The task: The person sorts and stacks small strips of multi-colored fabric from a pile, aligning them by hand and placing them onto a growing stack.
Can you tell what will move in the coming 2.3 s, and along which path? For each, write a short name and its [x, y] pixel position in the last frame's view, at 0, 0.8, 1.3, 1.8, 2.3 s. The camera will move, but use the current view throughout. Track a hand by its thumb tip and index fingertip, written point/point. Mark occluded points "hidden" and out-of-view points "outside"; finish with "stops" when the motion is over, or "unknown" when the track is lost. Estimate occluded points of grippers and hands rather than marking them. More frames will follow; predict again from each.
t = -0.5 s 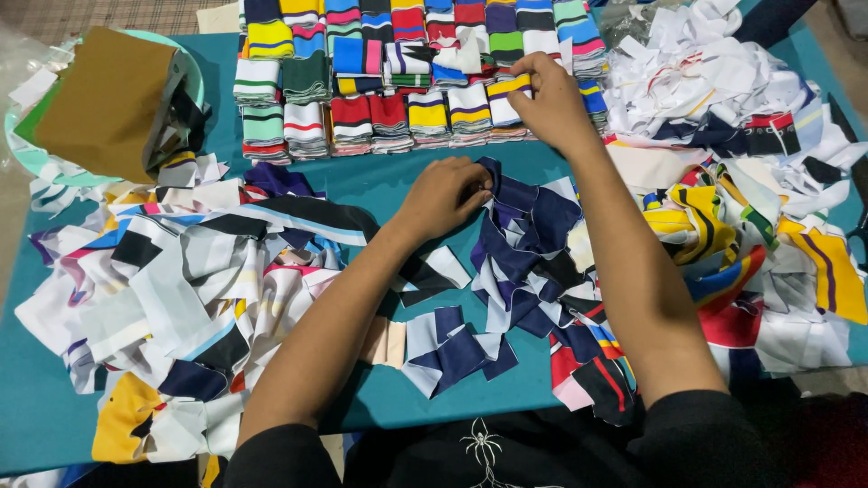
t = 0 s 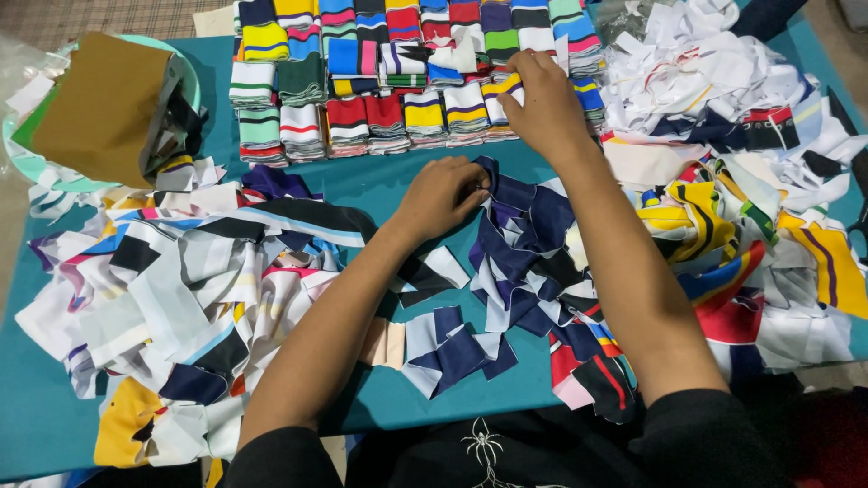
right hand: [500, 95]/[507, 70] [499, 107]/[494, 91] [506, 113]/[497, 98] [507, 99]/[494, 88] [480, 144]/[477, 133]

